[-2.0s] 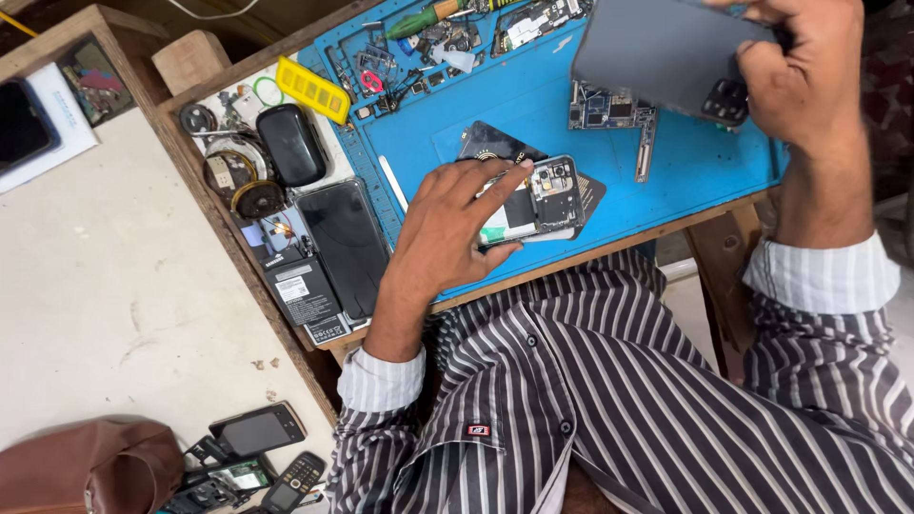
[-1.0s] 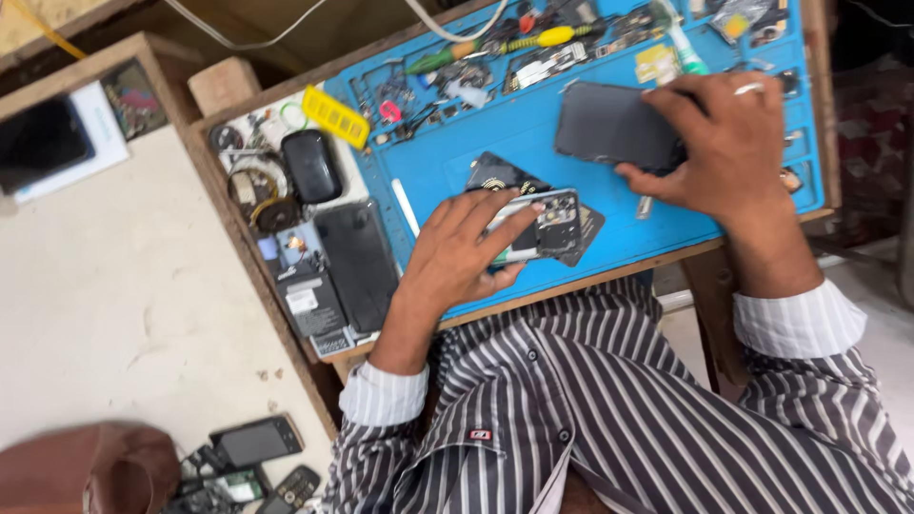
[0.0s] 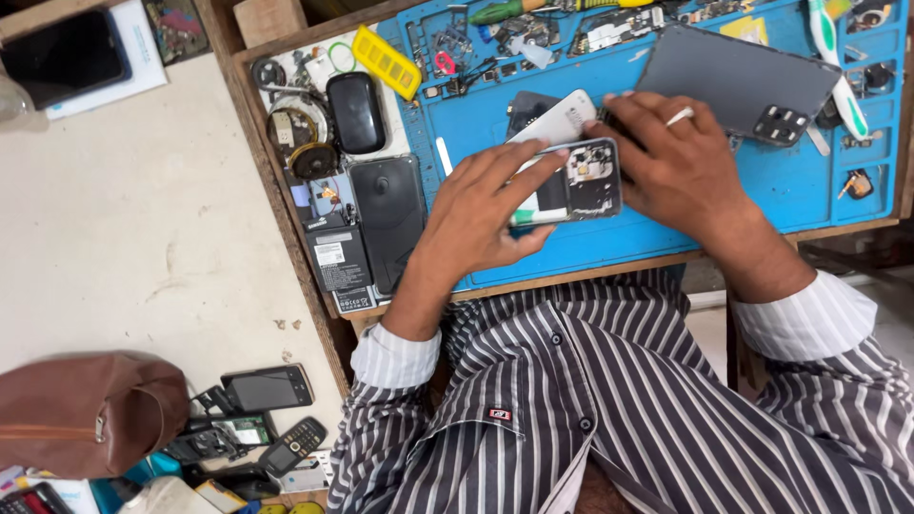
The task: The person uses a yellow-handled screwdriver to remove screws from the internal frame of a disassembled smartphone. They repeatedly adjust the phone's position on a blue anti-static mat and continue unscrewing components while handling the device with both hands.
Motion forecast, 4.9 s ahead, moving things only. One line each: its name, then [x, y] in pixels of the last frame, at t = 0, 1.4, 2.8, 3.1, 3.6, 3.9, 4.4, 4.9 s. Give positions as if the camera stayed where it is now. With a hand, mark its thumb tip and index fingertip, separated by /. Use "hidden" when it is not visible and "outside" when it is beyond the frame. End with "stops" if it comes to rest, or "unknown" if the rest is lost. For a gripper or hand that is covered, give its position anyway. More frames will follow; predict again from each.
opened smartphone with exposed battery: [550, 186] [560, 185] [580, 192] [575, 199] [576, 181] [580, 175] [585, 164] [589, 163]
yellow-handled screwdriver: [628, 1] [681, 7] [655, 122] [647, 122] [768, 129] [705, 160] [718, 107] [696, 109]
black card with gold print: [564, 121] [589, 117] stops
white phone back panel: [554, 126] hidden [580, 216] [580, 216] hidden hidden hidden hidden
left hand: [544, 229]/[563, 153] [559, 226]/[611, 163] [575, 150]/[571, 135] [577, 157]/[576, 135] [581, 252]/[598, 148] [584, 216]/[586, 129] [592, 217]/[596, 122] [593, 218]/[595, 129]
right hand: [603, 166]/[596, 122] [727, 27]/[731, 5] [669, 126]/[686, 106] [662, 123]/[671, 104] [755, 133]/[854, 111] [680, 171]/[743, 161] [684, 116]/[784, 80] [664, 118]/[747, 91]

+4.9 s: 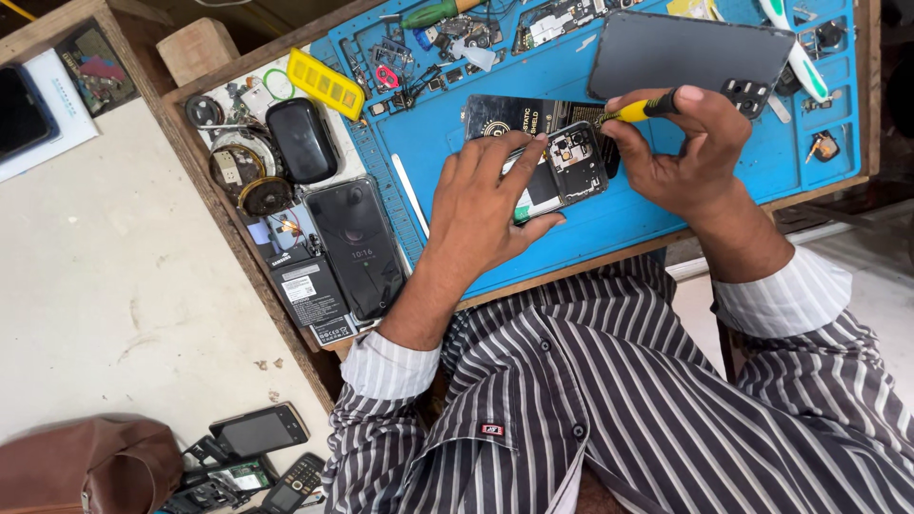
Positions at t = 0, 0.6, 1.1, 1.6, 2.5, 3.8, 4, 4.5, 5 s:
opened smartphone with exposed battery: [540, 177] [548, 174] [569, 173] [569, 173] [569, 173] [537, 171] [546, 180] [525, 201] [531, 199]
gray phone back cover: [690, 61] [690, 61] [690, 61] [701, 29] [723, 46] stops
yellow-handled screwdriver: [637, 110] [622, 136] [620, 153] [605, 145] [621, 138] [597, 135] [609, 131] [609, 136] [631, 137]
left hand: [555, 225]/[542, 140] [564, 223]/[549, 138] [520, 197]/[509, 115] [610, 72]/outside [538, 147]/[554, 95] [574, 179]/[575, 119] [566, 191]/[563, 127] [549, 202]/[550, 141] [563, 238]/[560, 144]
right hand: [608, 121]/[679, 92] [590, 158]/[639, 132] [599, 148]/[630, 156] [576, 162]/[603, 164] [604, 149]/[635, 145] [573, 164]/[602, 143] [607, 147]/[627, 136] [603, 147]/[645, 126] [608, 141]/[673, 116]

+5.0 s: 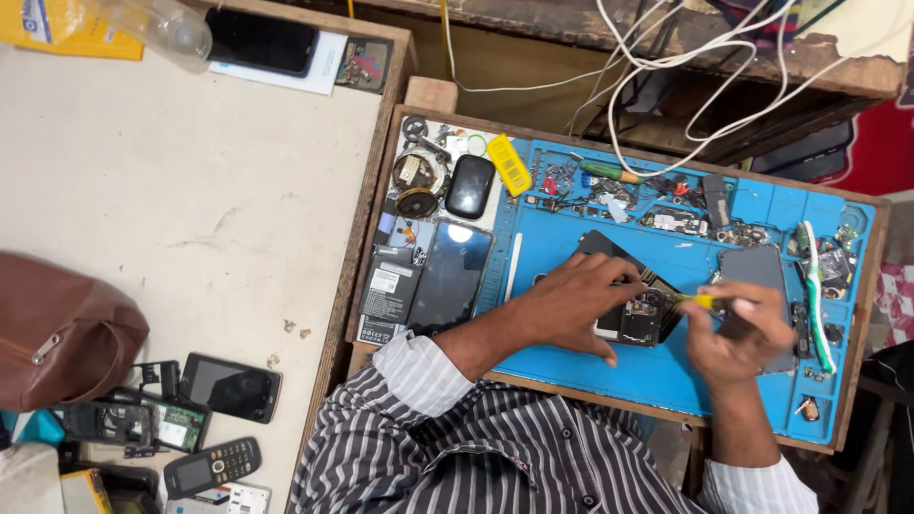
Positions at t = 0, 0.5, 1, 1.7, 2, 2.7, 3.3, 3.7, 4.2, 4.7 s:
opened smartphone with exposed battery: [607, 311] [617, 297] [621, 296] [617, 299] [617, 299] [620, 294] [635, 280] [646, 280] [642, 282] [644, 288]
yellow-handled screwdriver: [704, 301] [728, 279] [740, 278] [767, 292] [759, 293] [737, 305] [756, 329] [759, 324] [764, 318] [742, 272]
black card with gold print: [628, 274] [628, 274] [628, 274] [628, 274] [628, 274] [628, 274] [628, 274] [655, 271] [655, 255] [655, 255]
left hand: [609, 357]/[640, 287] [628, 348]/[662, 276] [633, 350]/[657, 277] [628, 289]/[624, 280] [555, 251]/[546, 242] [602, 344]/[635, 266] [623, 320]/[653, 257] [622, 322]/[658, 260] [630, 335]/[667, 260] [623, 339]/[641, 255]
right hand: [684, 298]/[742, 299] [700, 299]/[768, 282] [727, 287]/[785, 276] [751, 297]/[829, 296] [743, 301]/[812, 298] [725, 310]/[785, 311] [737, 316]/[758, 291] [676, 335]/[701, 293] [757, 322]/[761, 271] [720, 273]/[784, 271]

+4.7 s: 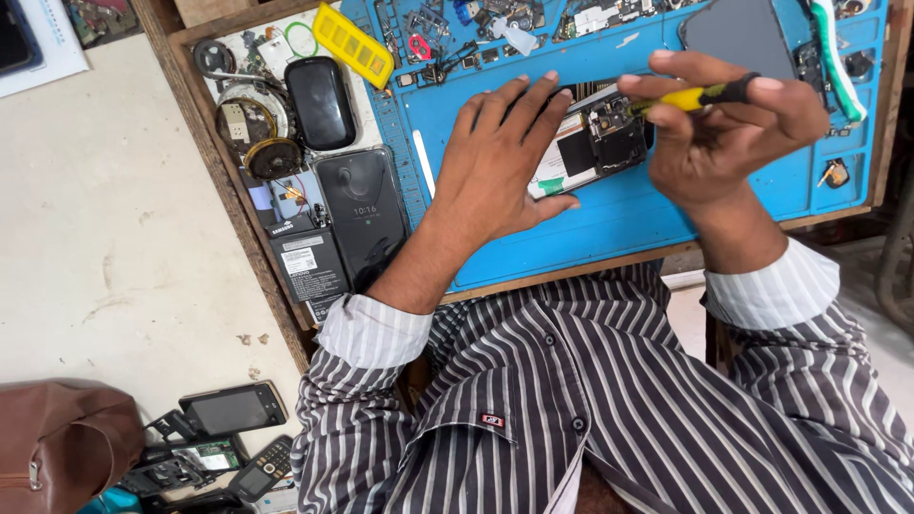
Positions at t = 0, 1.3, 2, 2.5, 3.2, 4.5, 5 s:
opened smartphone with exposed battery: [571, 146] [567, 147] [565, 152] [563, 158] [564, 157] [554, 152] [554, 152]
yellow-handled screwdriver: [684, 99] [637, 100] [644, 98] [639, 100] [617, 94] [676, 74] [665, 77]
left hand: [569, 209]/[559, 96] [569, 209]/[554, 106] [367, 85]/[367, 50] [544, 136]/[541, 116] [548, 142]/[545, 119] [459, 132]/[443, 120] [456, 128]/[443, 114]
right hand: [655, 107]/[743, 82] [611, 124]/[691, 72] [617, 140]/[696, 83] [627, 114]/[690, 82] [609, 127]/[664, 86] [661, 90]/[735, 59] [655, 88]/[717, 64]

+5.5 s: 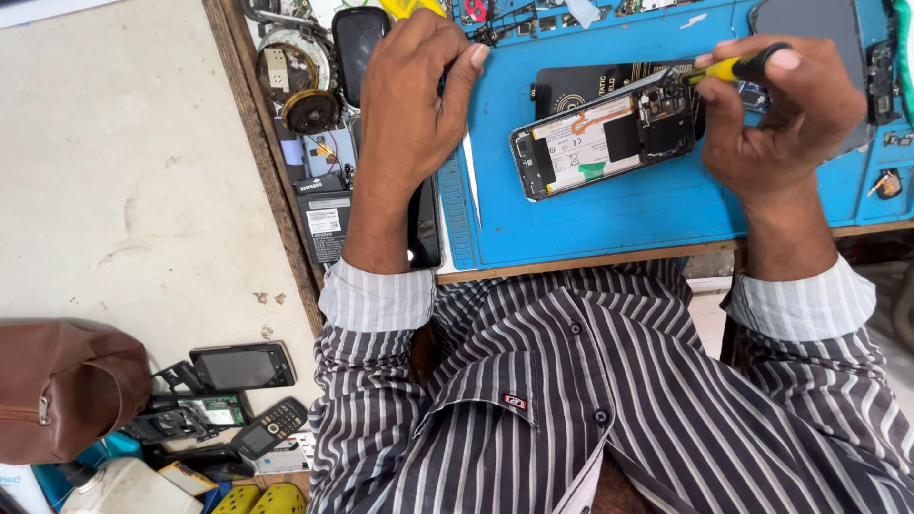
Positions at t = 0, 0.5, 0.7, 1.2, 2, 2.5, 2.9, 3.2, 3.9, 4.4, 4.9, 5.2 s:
yellow-handled screwdriver: [724, 69] [718, 72] [712, 66] [708, 65] [697, 70] [732, 58] [657, 87] [734, 92] [707, 106] [700, 123] [677, 117] [678, 115]
left hand: [483, 47]/[468, 63] [539, 83]/[526, 46] [518, 62]/[498, 18] [543, 86]/[530, 55] [545, 91]/[535, 65] [548, 95]/[539, 66] [584, 123]/[577, 100] [546, 107]/[534, 95] [513, 104]/[498, 97] [478, 28]/[473, 28] [510, 59]/[505, 55] [524, 72]/[517, 65]
right hand: [701, 82]/[778, 54] [678, 100]/[776, 55] [679, 117]/[774, 63] [690, 88]/[778, 44] [701, 81]/[743, 51] [718, 79]/[797, 44] [652, 113]/[728, 69] [720, 106]/[805, 77] [696, 122]/[762, 94] [671, 159]/[755, 129] [674, 129]/[724, 100] [683, 132]/[728, 103]

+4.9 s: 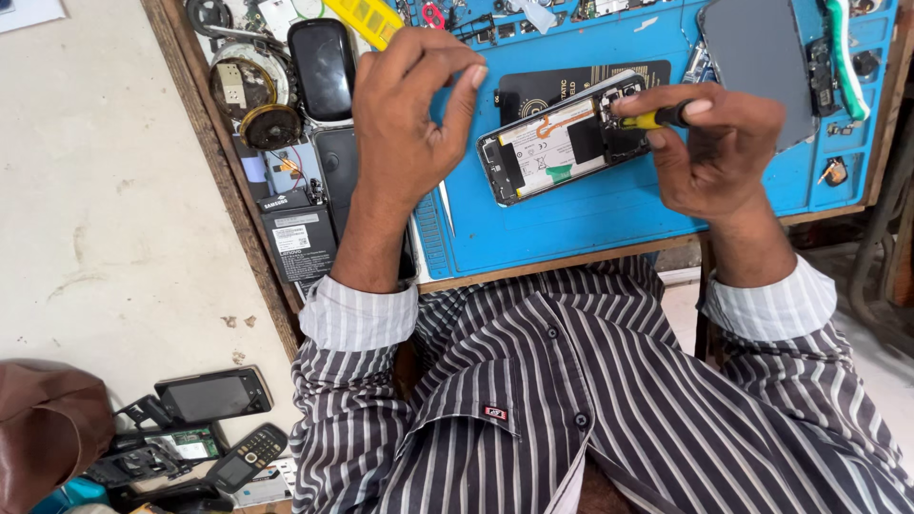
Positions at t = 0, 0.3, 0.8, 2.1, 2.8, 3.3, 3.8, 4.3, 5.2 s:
yellow-handled screwdriver: [647, 120] [648, 118] [657, 109] [655, 103] [660, 106] [700, 135] [684, 143] [674, 156] [653, 148]
left hand: [479, 68]/[474, 64] [493, 80]/[487, 73] [501, 82]/[487, 43] [524, 111]/[519, 88] [558, 145]/[554, 111] [495, 112]/[473, 100] [474, 118]/[456, 103] [454, 59]/[441, 58] [536, 153]/[530, 111]
right hand: [645, 131]/[692, 103] [653, 135]/[696, 106] [642, 122]/[715, 96] [629, 158]/[713, 95] [647, 127]/[733, 90] [692, 145]/[777, 116] [667, 159]/[742, 139] [645, 161]/[724, 149] [634, 162]/[699, 133]

